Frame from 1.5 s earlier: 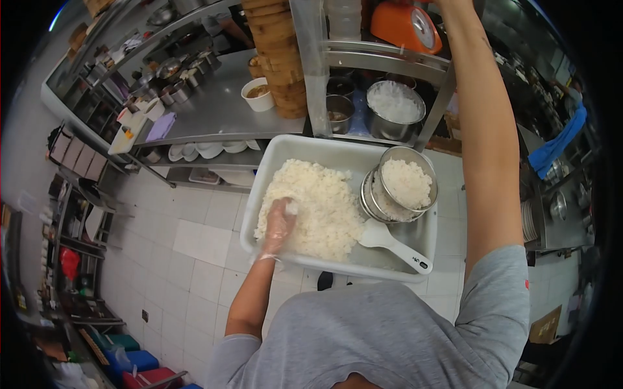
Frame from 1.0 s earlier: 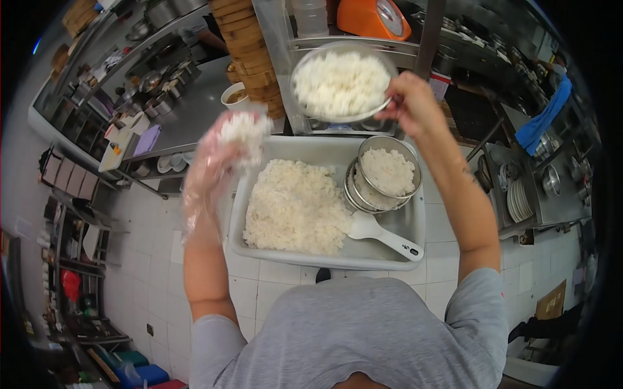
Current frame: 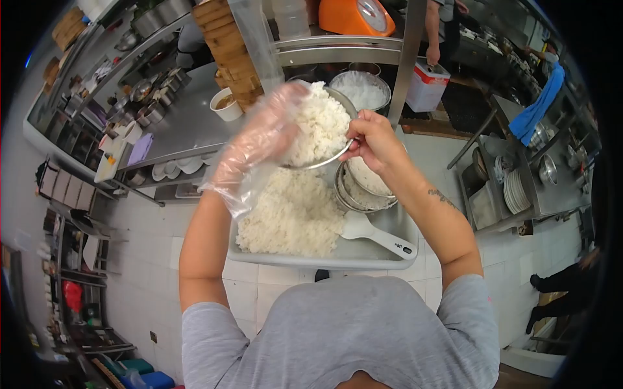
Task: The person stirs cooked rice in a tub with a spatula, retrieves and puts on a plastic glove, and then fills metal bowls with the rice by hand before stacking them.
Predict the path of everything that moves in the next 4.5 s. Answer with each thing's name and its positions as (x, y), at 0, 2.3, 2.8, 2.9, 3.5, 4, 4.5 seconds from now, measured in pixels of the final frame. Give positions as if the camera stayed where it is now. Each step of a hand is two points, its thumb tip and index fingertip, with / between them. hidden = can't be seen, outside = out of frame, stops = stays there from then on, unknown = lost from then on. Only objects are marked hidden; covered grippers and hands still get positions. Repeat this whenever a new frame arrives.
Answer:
metal bowl heaped with rice: (313, 126) hidden hidden hidden (359, 70) (445, 185) (444, 200)
metal bowl partly filled with rice: (370, 175) (370, 175) (370, 175) (370, 175) (370, 175) (370, 175) (339, 143)
left hand: (292, 111)/(298, 88) (283, 237)/(282, 236) unknown
right hand: (347, 128)/(354, 126) outside unknown

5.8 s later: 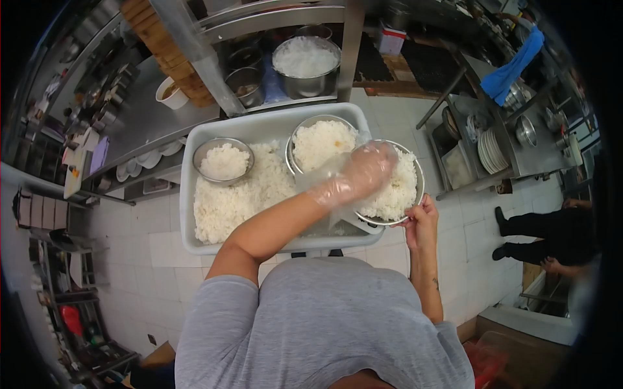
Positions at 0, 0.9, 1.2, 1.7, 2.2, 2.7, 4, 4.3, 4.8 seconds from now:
metal bowl heaped with rice: (389, 187) (398, 190) (396, 189) (330, 156) (327, 174) (309, 168) (318, 177) stops
metal bowl partly filled with rice: (224, 160) (224, 160) (224, 160) (224, 160) (224, 160) (224, 160) (219, 162) (217, 157) (320, 109)
stack of rice-filled metal bowls: (322, 146) (327, 151) (323, 150) (258, 134) (290, 140) (331, 136) (319, 146) stops
white rice spatula: (354, 222) (354, 222) (354, 222) (354, 222) (354, 222) (354, 222) (354, 222) (329, 208) (334, 210)
left hand: (380, 169)/(387, 162) (301, 159)/(312, 165) (299, 160)/(308, 165) (233, 158)/(248, 159) (266, 161)/(280, 165) (313, 161)/(321, 162) (211, 174)/(209, 179) (208, 176)/(211, 178) (292, 114)/(295, 120)
right hand: (410, 210)/(412, 203) (422, 221)/(423, 211) (421, 222)/(422, 214) (358, 173)/(362, 167) (339, 162)/(340, 161) (339, 157)/(337, 158) (350, 197)/(352, 194) (346, 204)/(341, 193) (349, 207)/(344, 197)

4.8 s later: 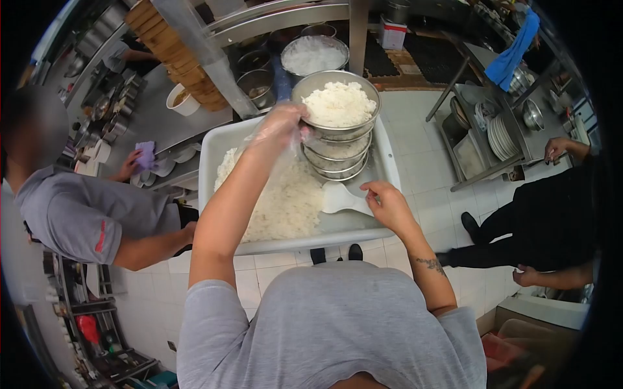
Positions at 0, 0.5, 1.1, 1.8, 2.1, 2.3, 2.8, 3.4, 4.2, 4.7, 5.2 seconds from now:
white rice spatula: (356, 202) (375, 200) (365, 185) (376, 181) (374, 186) (373, 189) (374, 188) (376, 169) (379, 172) (380, 171) (386, 170)
pile of cooked white rice: (280, 199) (268, 196) (263, 192) (260, 196) (273, 202) (279, 201) (283, 208) (288, 206) (282, 208) (297, 205) (292, 209)
left hand: (309, 109)/(312, 115) (269, 192)/(252, 184) (304, 194)/(308, 174) (341, 227)/(343, 203) (258, 157)/(248, 154) (260, 150)/(250, 154) (314, 205)/(311, 179) (256, 178)/(241, 171) (358, 224)/(348, 202) (257, 166)/(242, 158) (311, 202)/(310, 179)
right hand: (371, 198)/(365, 188) (395, 213)/(384, 198) (385, 196)/(378, 179) (397, 185)/(406, 160) (395, 198)/(419, 174) (388, 215)/(396, 190) (390, 207)/(394, 190) (383, 172)/(392, 161) (383, 173)/(389, 164) (386, 171)/(396, 161) (394, 173)/(405, 161)

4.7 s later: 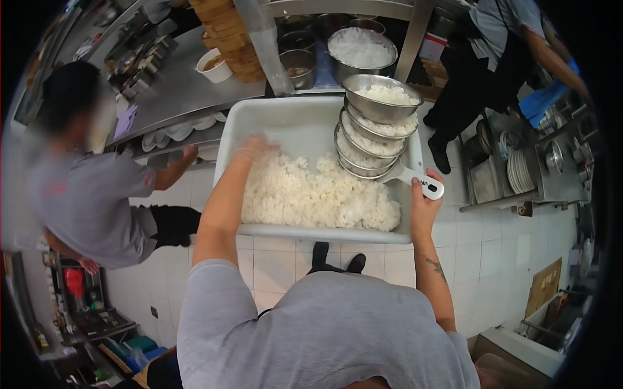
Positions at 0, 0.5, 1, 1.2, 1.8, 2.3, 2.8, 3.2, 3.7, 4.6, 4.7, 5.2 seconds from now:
white rice spatula: (409, 177) (414, 177) (408, 184) (408, 214) stops
pile of cooked white rice: (316, 194) (314, 197) (293, 192) (294, 196) (333, 199) stops
left hand: (283, 146)/(268, 135) (334, 194)/(336, 170) (343, 204)/(352, 195) (338, 207)/(338, 207) (353, 197)/(338, 173) (452, 145)/(449, 120) (520, 142)/(520, 130) (516, 203)/(520, 190) (500, 251)/(500, 243) (481, 257)/(479, 253) (480, 255)/(477, 250) (461, 261)/(459, 256)
right hand: (417, 178)/(428, 170) (425, 182)/(436, 173) (424, 199)/(435, 194) (424, 202)/(430, 193) (465, 252)/(471, 237) (485, 213)/(481, 205) (559, 158)/(557, 157) (551, 121)/(552, 128) (547, 119)/(547, 124) (562, 105)/(566, 106) (562, 106)/(565, 102) (577, 134)/(579, 143)

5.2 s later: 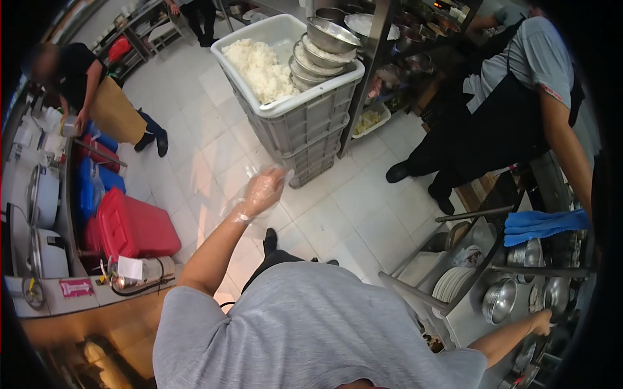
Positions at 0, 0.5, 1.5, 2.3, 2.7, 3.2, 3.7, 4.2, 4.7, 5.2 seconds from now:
shiny metal bowl: (555, 297) (493, 259) (277, 76) (263, 49) (266, 32) (262, 35) (277, 33) (269, 33) (268, 28) (259, 28)
pile of cooked white rice: (261, 70) (261, 70) (259, 68) (250, 57) (230, 36) (230, 36) (251, 56) (244, 53) (220, 22) (220, 22)
left hand: (279, 183)/(282, 175) (196, 119)/(201, 119) (251, 41)/(252, 38) (241, 60)/(259, 66) (248, 23)/(264, 26) (257, 26)/(273, 21) (288, 52)/(299, 54) (250, 73)/(268, 78) (241, 29)/(252, 32) (249, 20)/(265, 10)
right hand: (549, 311)/(543, 325) (479, 289)/(478, 296) (295, 75)/(301, 79) (270, 48)/(265, 52) (277, 33)/(274, 36) (279, 35)/(277, 40) (289, 30)/(280, 37) (284, 30)/(277, 36) (285, 27)/(282, 34) (274, 25)/(271, 30)

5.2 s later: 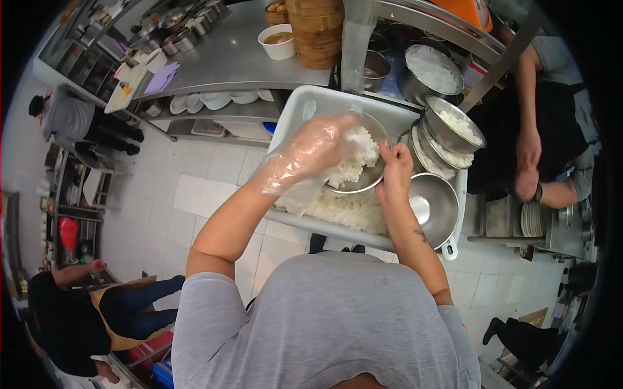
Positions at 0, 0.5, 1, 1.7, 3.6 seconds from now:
shiny metal bowl: (352, 154) (344, 157) (345, 158) (337, 160) hidden
left hand: (349, 155)/(365, 124) (341, 150)/(358, 140) (354, 181)/(361, 167) (333, 174)/(346, 171) (294, 196)/(294, 190)

